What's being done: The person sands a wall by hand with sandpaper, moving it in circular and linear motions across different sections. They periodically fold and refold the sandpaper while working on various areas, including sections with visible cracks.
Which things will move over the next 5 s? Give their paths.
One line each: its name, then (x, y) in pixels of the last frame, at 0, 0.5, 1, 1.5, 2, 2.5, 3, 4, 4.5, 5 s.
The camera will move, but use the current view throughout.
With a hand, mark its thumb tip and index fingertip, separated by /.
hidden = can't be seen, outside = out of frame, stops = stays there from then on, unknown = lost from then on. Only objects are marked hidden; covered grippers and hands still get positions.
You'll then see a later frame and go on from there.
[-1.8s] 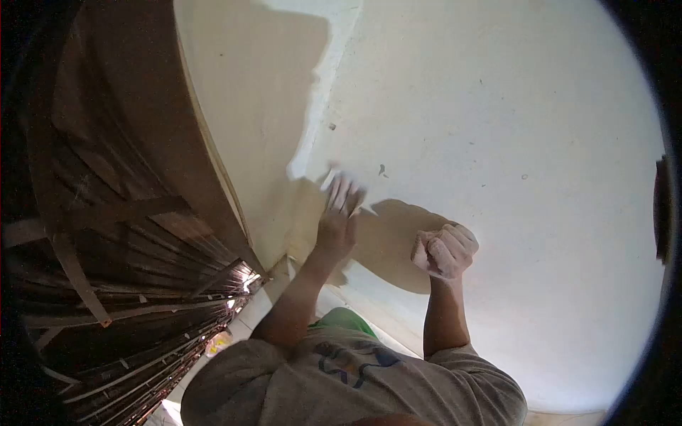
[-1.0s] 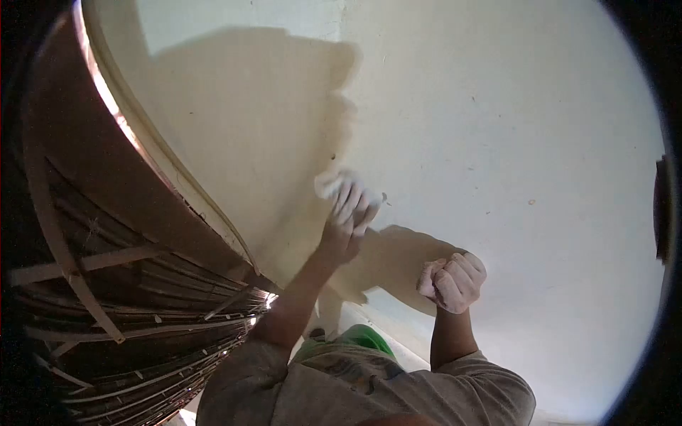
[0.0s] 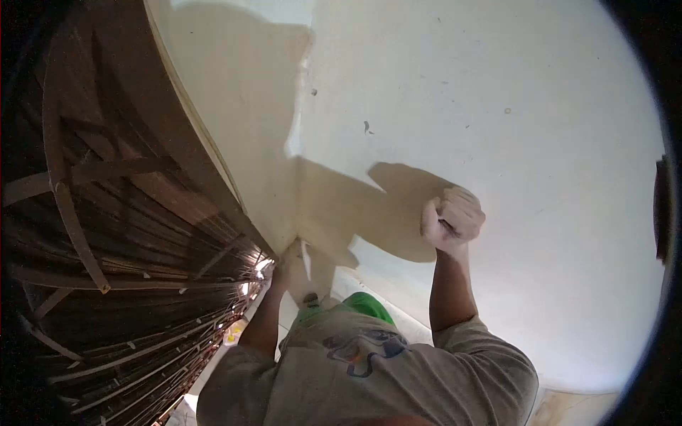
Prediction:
folded sheet of sandpaper: (421, 46) (427, 59) (358, 185) (412, 115) (454, 99) (386, 205) (497, 120) (416, 390) (419, 379) (406, 317)
left hand: (293, 262)/(292, 244) (439, 104)/(453, 66) (366, 203)/(371, 185) (419, 146)/(428, 113) (451, 130)/(470, 94) (395, 222)/(393, 199) (503, 164)/(524, 135) (415, 393)/(414, 381) (410, 382)/(415, 369) (400, 337)/(405, 306)
right hand: (435, 195)/(440, 215) (478, 210)/(472, 237) (476, 214)/(468, 240) (478, 210)/(471, 235) (509, 230)/(498, 251) (512, 243)/(505, 263) (516, 236)/(507, 259) (421, 400)/(417, 382) (433, 382)/(433, 367) (420, 310)/(426, 304)

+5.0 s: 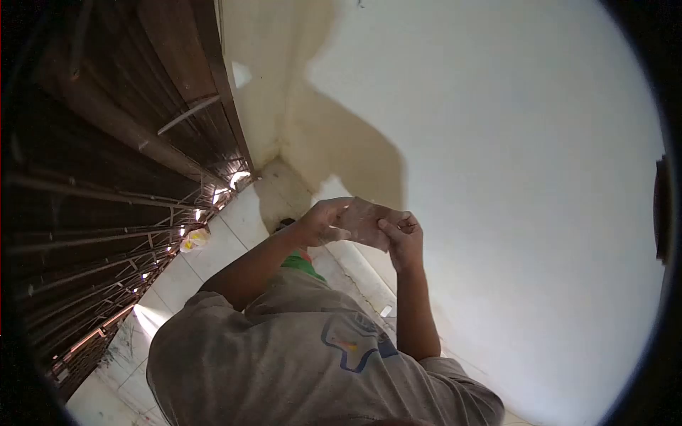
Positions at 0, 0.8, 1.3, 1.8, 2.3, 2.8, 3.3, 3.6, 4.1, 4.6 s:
folded sheet of sandpaper: (365, 223) (378, 137) (342, 90) (351, 100) (357, 128) (367, 137) (355, 101) (348, 114) (372, 138) (356, 96)
left hand: (352, 237)/(367, 208) (386, 152)/(380, 129) (351, 98)/(343, 87) (369, 106)/(349, 87) (368, 142)/(355, 124) (379, 153)/(371, 136) (362, 119)/(352, 98) (362, 120)/(349, 101) (381, 157)/(375, 133) (371, 109)/(356, 86)
right hand: (382, 222)/(391, 217) (400, 210)/(398, 203) (423, 229)/(417, 221) (478, 227)/(475, 222) (479, 233)/(454, 203) (487, 231)/(460, 199) (448, 233)/(430, 211) (448, 235)/(433, 211) (437, 230)/(429, 210) (442, 227)/(437, 192)

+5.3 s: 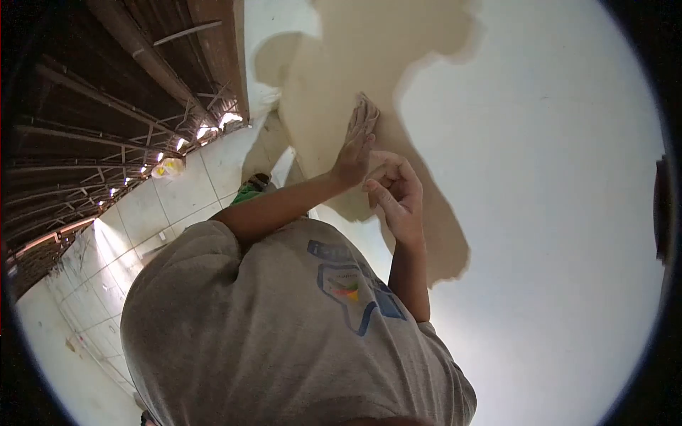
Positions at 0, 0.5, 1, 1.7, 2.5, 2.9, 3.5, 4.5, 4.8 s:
folded sheet of sandpaper: (364, 113) (361, 82) (350, 52) (346, 43) (346, 40) (347, 41) (357, 47) (378, 113) (378, 108)
left hand: (370, 135)/(372, 107) (364, 99)/(370, 74) (354, 69)/(354, 50) (344, 63)/(344, 50) (346, 46)/(349, 38) (353, 66)/(353, 51) (357, 61)/(362, 44) (379, 137)/(385, 114) (376, 133)/(385, 112)
right hand: (367, 182)/(373, 155) (368, 203)/(374, 187) (353, 199)/(353, 189) (361, 201)/(358, 193) (362, 202)/(356, 193) (365, 209)/(359, 199) (384, 225)/(381, 212) (367, 225)/(366, 210) (357, 207)/(356, 193)

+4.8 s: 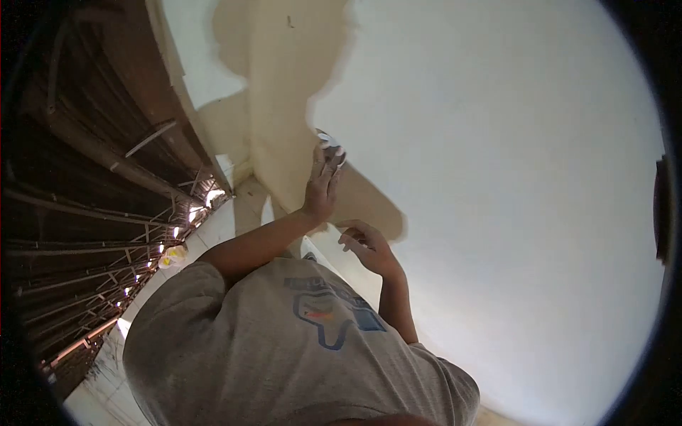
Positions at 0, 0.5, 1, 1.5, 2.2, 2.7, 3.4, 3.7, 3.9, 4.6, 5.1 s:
folded sheet of sandpaper: (330, 148) (292, 101) (295, 102) (311, 136) (288, 93) (294, 103) (272, 66) (409, 218) (398, 277) (462, 364) (467, 314)
left hand: (337, 170)/(337, 149) (304, 116)/(299, 99) (312, 119)/(299, 98) (321, 150)/(310, 127) (300, 99)/(288, 81) (306, 126)/(295, 103) (292, 86)/(291, 73) (383, 227)/(403, 221) (384, 281)/(399, 275) (460, 291)/(472, 276) (500, 279)/(487, 275)
right hand: (345, 237)/(340, 226) (342, 230)/(337, 216) (367, 254)/(357, 235) (374, 244)/(366, 231) (367, 249)/(361, 234) (348, 238)/(343, 225) (361, 225)/(358, 216) (322, 266)/(317, 261) (335, 296)/(343, 283) (465, 370)/(463, 359) (457, 311)/(482, 314)

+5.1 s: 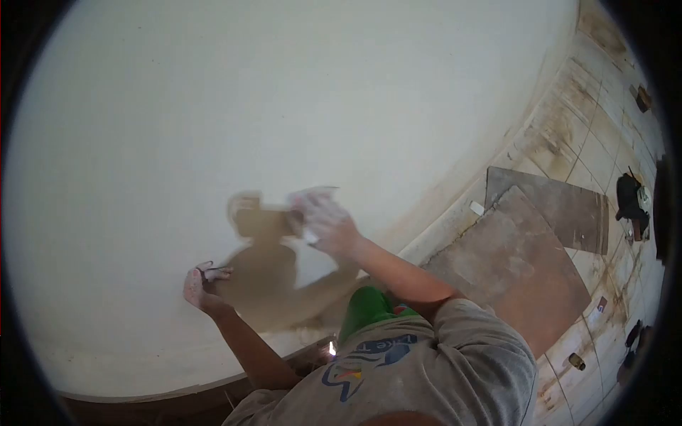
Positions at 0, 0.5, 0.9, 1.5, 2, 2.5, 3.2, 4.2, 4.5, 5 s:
folded sheet of sandpaper: (313, 211) (375, 94) (446, 126) (422, 139) (396, 150) (351, 164) (381, 166) (451, 132) (396, 139) (355, 163)
left hand: (193, 270)/(208, 266) (196, 268)/(213, 268) (195, 266)/(213, 267) (226, 229)/(242, 253) (226, 226)/(245, 247) (259, 223)/(272, 232) (276, 219)/(282, 234) (283, 229)/(283, 232) (281, 228)/(283, 231) (327, 254)/(329, 242)
right hand: (319, 220)/(301, 196) (353, 124)/(359, 83) (440, 125)/(451, 113) (406, 154)/(416, 131) (380, 170)/(387, 142) (350, 184)/(334, 156) (377, 177)/(372, 153) (443, 132)/(443, 126) (394, 154)/(392, 128) (360, 183)/(346, 150)

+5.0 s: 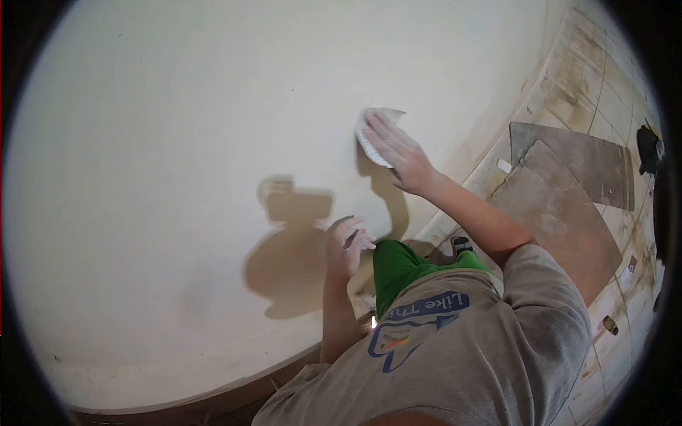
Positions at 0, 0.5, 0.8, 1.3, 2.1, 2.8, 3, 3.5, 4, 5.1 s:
folded sheet of sandpaper: (378, 135) (402, 97) (424, 108) (420, 143) (440, 159) (400, 194) (391, 207) (387, 230) stops
left hand: (361, 231)/(362, 218) (359, 227)/(366, 217) (355, 238)/(365, 231) (347, 224)/(364, 221) (359, 223)/(375, 227) (394, 206)/(391, 187) (388, 214)/(390, 201) (381, 218)/(391, 205) (378, 218)/(393, 202) (393, 219)/(397, 207)
right hand: (386, 154)/(366, 123) (399, 123)/(396, 91) (421, 130)/(415, 101) (415, 160)/(410, 136) (444, 173)/(437, 156) (409, 207)/(402, 188) (409, 215)/(400, 197) (405, 263)/(389, 195) (402, 256)/(381, 227) (399, 249)/(386, 196)

